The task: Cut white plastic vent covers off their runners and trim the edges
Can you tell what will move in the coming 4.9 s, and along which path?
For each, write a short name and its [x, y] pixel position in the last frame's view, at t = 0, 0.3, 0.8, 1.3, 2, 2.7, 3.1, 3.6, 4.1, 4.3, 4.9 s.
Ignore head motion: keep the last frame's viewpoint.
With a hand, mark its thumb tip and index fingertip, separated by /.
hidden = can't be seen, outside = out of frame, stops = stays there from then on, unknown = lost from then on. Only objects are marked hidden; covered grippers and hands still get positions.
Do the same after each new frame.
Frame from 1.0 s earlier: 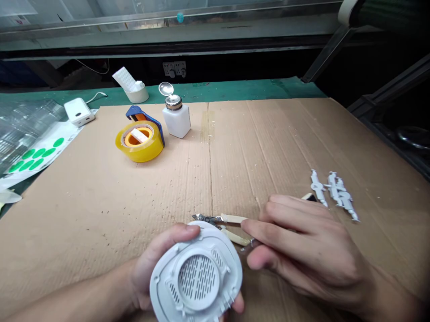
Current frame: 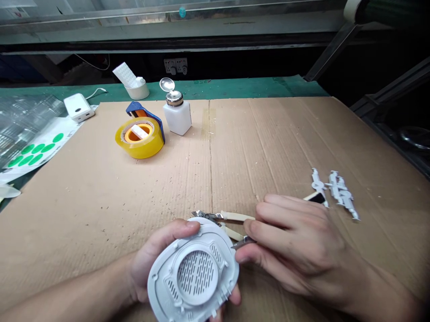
white oval vent cover: [194, 273] [194, 275] [196, 275] [208, 287] [195, 259] [156, 198] [137, 201] stops
white oval vent cover: hidden hidden hidden hidden hidden [143, 195] [163, 283] [186, 285] [186, 289] [184, 290] [184, 295]
slim metal utility knife: [277, 221] [275, 222] [271, 220] [256, 217] [275, 186] [267, 186] [264, 221] [265, 229] [264, 231] [264, 232] [258, 234]
left hand: [195, 218]/[237, 274] [197, 219]/[237, 272] [200, 221]/[239, 271] [203, 229]/[246, 288] [187, 205]/[232, 256] [155, 201]/[146, 173] [151, 200]/[223, 267] [195, 213]/[237, 304] [197, 218]/[234, 312] [197, 217]/[235, 314] [200, 224]/[236, 321]
right hand: [235, 245]/[261, 245] [232, 246]/[262, 252] [232, 245]/[249, 241] [233, 217]/[239, 227] [253, 184]/[264, 185] [261, 184]/[258, 181] [249, 229]/[243, 218] [231, 254]/[236, 244] [229, 257]/[240, 251] [228, 259]/[244, 255] [222, 261]/[243, 262]

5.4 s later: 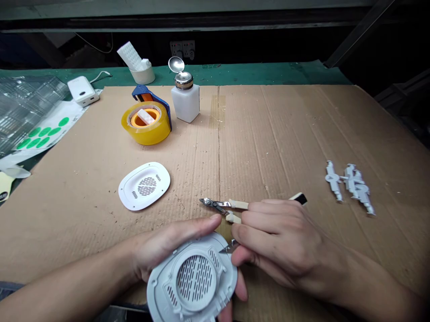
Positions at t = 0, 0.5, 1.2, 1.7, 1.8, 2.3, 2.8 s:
white oval vent cover: [193, 281] [195, 276] [197, 278] [200, 271] stops
slim metal utility knife: [265, 224] [252, 223] [272, 202] [269, 178] [265, 185] [260, 188] [265, 190]
left hand: [209, 210]/[245, 304] [215, 213]/[244, 298] [212, 206]/[248, 308] [210, 200]/[261, 321] [211, 202]/[260, 321] [215, 200]/[244, 291] [212, 201]/[245, 290]
right hand: [228, 244]/[247, 247] [229, 241]/[237, 230] [251, 196]/[252, 208] [261, 183]/[255, 167] [258, 182]/[254, 168] [259, 182]/[258, 185] [263, 186]/[253, 188]

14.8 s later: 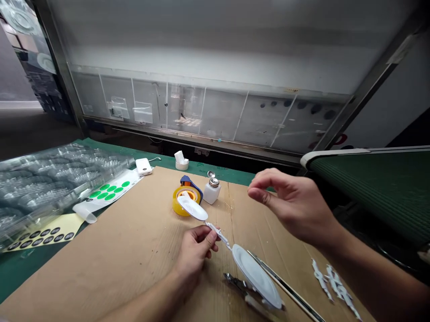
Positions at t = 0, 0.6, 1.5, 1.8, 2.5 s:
white oval vent cover: [257, 276] [262, 282] [261, 261] [258, 260] [258, 267]
left hand: [222, 229]/[222, 233] [223, 233]/[222, 233] [223, 232]/[218, 224] [229, 244]/[221, 224] [237, 247]/[222, 229]
right hand: [248, 188]/[253, 196] [291, 195]/[292, 194] [277, 292]/[281, 248] [273, 291]/[281, 250] [261, 294]/[275, 246]

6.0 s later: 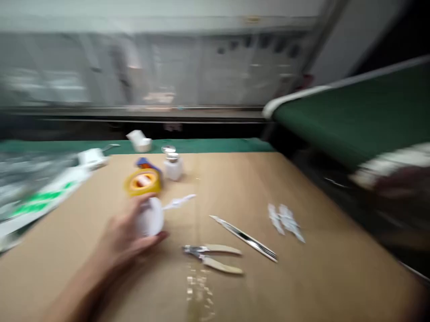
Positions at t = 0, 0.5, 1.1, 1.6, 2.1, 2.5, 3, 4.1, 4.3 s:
cream-handled cutting pliers: [212, 257] [212, 257] [212, 257] [212, 257] [212, 257] [212, 257] [202, 252] [207, 261] [208, 262]
white oval vent cover with runner: hidden hidden [168, 241] [175, 240] [176, 242] [175, 240] [155, 215] [175, 237] [176, 237]

